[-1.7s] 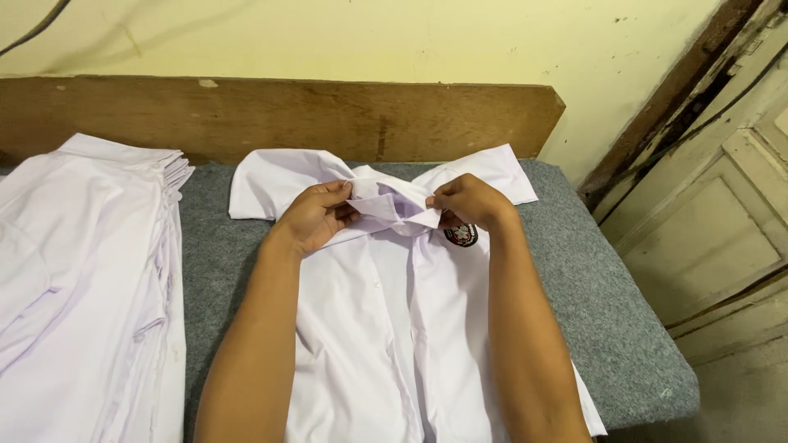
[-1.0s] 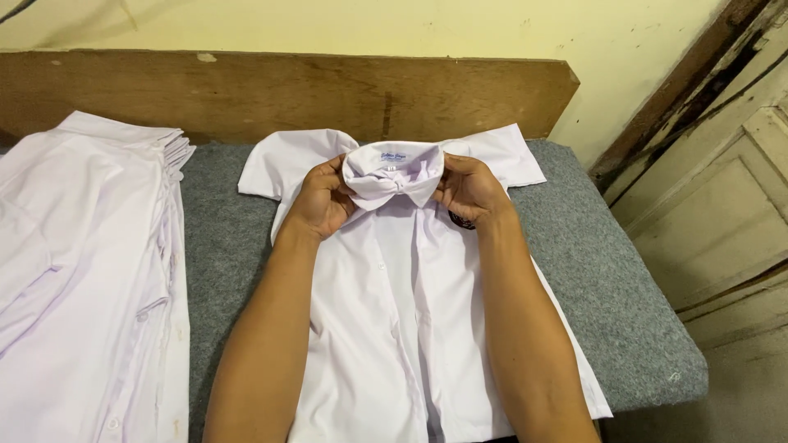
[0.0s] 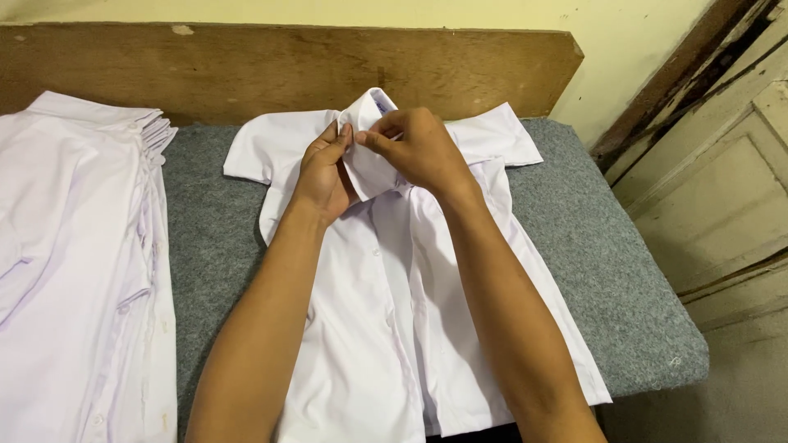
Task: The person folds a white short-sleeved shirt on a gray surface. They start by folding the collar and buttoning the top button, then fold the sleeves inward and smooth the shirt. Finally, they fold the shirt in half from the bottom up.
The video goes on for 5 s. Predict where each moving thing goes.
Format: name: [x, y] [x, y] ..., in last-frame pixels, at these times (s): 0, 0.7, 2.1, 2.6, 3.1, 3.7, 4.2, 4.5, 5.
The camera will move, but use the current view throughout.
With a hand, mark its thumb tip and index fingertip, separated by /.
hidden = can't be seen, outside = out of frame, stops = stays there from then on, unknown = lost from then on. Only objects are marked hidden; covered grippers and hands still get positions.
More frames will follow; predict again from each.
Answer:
left hand: [351, 122]/[359, 117] [347, 121]/[353, 107] [364, 117]/[333, 114] [330, 119]/[323, 145] [355, 131]/[359, 134] [373, 136]/[371, 118] [330, 140]/[352, 129] [343, 162]/[348, 131] [394, 175]/[394, 156]
right hand: [360, 140]/[367, 140] [364, 150]/[354, 119] [372, 157]/[399, 167] [367, 181]/[388, 182] [368, 149]/[376, 149] [422, 118]/[398, 116] [437, 143]/[415, 133] [439, 135]/[423, 125] [442, 123]/[427, 118]

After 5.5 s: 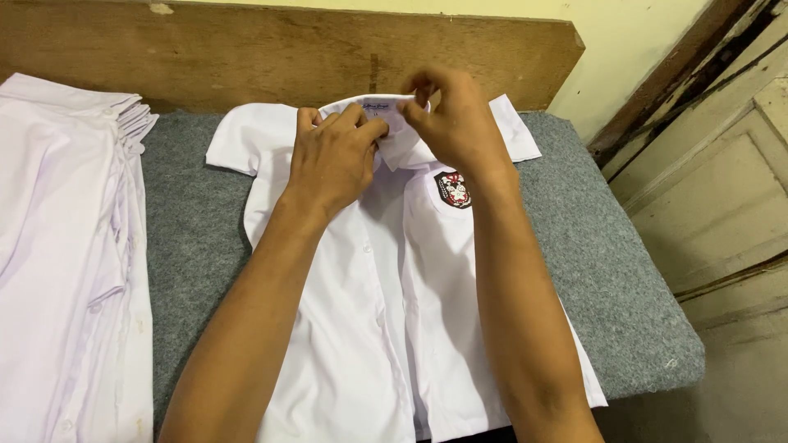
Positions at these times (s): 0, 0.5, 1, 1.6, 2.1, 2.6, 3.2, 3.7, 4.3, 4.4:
left hand: [363, 141]/[383, 140] [369, 161]/[364, 129] [363, 149]/[365, 142] [366, 162]/[367, 157] [367, 163]/[374, 132] [377, 142]/[385, 131] [376, 161]/[376, 157] [380, 160]/[376, 153] [347, 104]/[348, 76] [268, 81]/[267, 46]
right hand: [403, 105]/[401, 98] [392, 148]/[382, 141] [382, 156]/[375, 150] [393, 161]/[383, 159] [398, 149]/[393, 143] [389, 146]/[386, 141] [398, 162]/[390, 165] [399, 157]/[397, 157] [417, 102]/[411, 105] [464, 82]/[458, 80]

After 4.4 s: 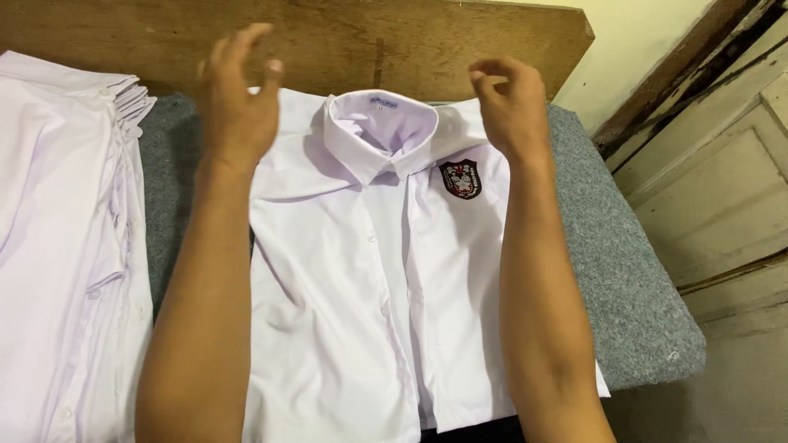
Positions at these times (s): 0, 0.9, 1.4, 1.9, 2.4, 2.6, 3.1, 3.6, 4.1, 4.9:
white short-sleeved shirt with badge: [389, 250] [386, 244] [390, 247] [387, 249] [389, 243] [388, 243] [391, 250] [390, 249] [388, 246] [404, 279]
left hand: [271, 65]/[271, 29] [136, 121]/[115, 106] [184, 115]/[138, 73] [310, 164]/[311, 142] [331, 170]/[316, 76] [329, 169]/[310, 108] [350, 204]/[344, 151] [323, 191]/[310, 150] outside/[379, 363] [189, 429]/[217, 379]
right hand: [473, 71]/[466, 69] [566, 121]/[564, 126] [570, 113]/[593, 90] [452, 86]/[445, 97] [407, 114]/[436, 56] [403, 119]/[412, 70] [399, 145]/[380, 115] [402, 148]/[385, 125] [516, 114]/[472, 101] [628, 367]/[630, 325]

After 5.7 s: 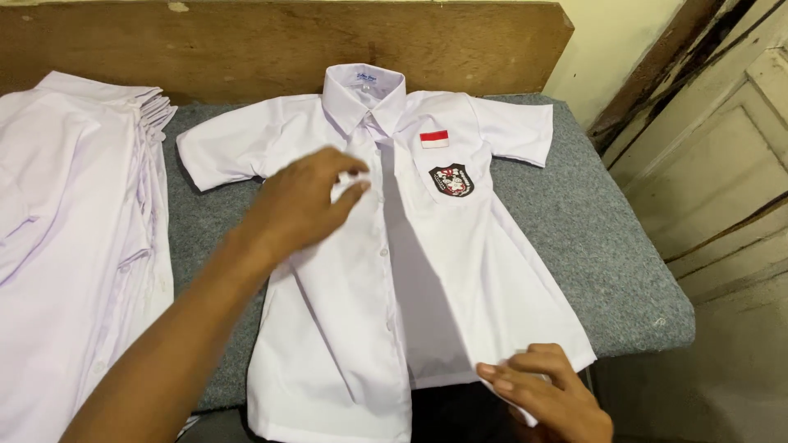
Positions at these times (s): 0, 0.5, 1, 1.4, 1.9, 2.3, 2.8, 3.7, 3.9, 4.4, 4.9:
white short-sleeved shirt with badge: [396, 246] [392, 240] [383, 233] [380, 223] [383, 229] [393, 233] stops
left hand: [365, 189]/[366, 176] [369, 120]/[366, 115] [366, 104]/[363, 86] [281, 123]/[263, 91] [208, 144]/[166, 144] [170, 131]/[168, 131] [209, 125]/[215, 115] [197, 126]/[202, 110] [199, 127]/[203, 111] [205, 124]/[210, 113] [204, 125]/[173, 101]
right hand: [498, 413]/[486, 382] [472, 382]/[462, 409] unknown

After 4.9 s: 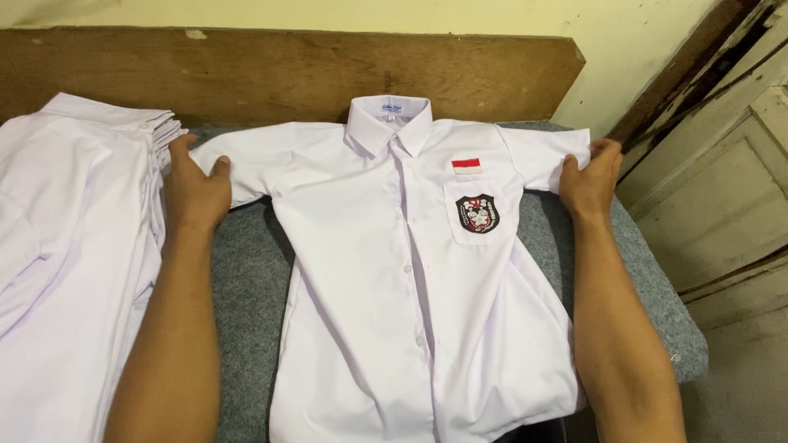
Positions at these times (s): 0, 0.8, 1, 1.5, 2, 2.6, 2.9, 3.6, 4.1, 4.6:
white short-sleeved shirt with badge: [411, 268] [411, 267] [415, 268] [417, 262] [420, 264] [423, 280] [416, 288] [412, 284] [403, 285] [413, 285]
left hand: [221, 163]/[191, 139] [306, 252]/[301, 246] [298, 258]/[296, 262] [293, 257]/[294, 267] [290, 257]/[296, 267] [287, 366]/[283, 309] [270, 371]/[265, 330] [524, 211]/[505, 176] [431, 208]/[426, 158] [241, 175]/[211, 170]
right hand: [575, 161]/[599, 146] [386, 143]/[398, 128] [410, 125]/[413, 125] [412, 127]/[419, 123] [437, 152]/[438, 115] [596, 379]/[592, 386] [592, 433]/[574, 423] outside outside [590, 208]/[609, 222]

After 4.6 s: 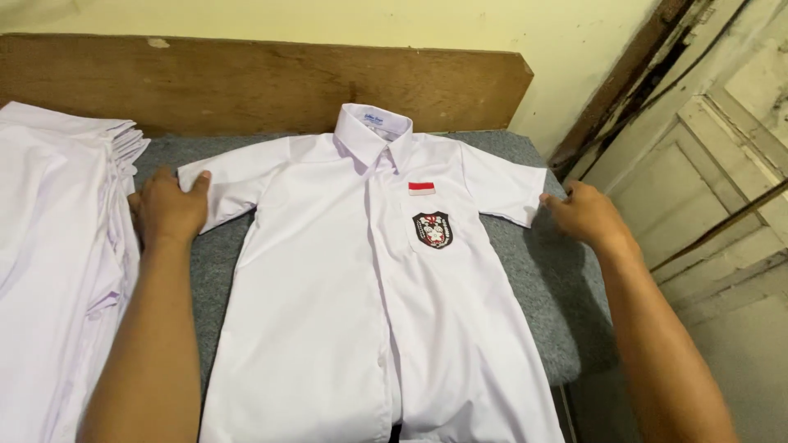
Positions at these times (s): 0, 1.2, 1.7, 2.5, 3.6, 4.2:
white short-sleeved shirt with badge: [379, 281] [374, 273] [373, 275] [370, 271] [366, 264] [367, 275]
left hand: [203, 175]/[171, 171] [317, 267]/[297, 211] [370, 281]/[379, 242] [402, 344]/[392, 330] [356, 371]/[409, 346] [182, 183]/[137, 156]
right hand: [541, 201]/[558, 214] [510, 162]/[533, 143] [454, 181]/[451, 176] [423, 158]/[416, 149] [378, 161]/[377, 128] [513, 172]/[525, 176]

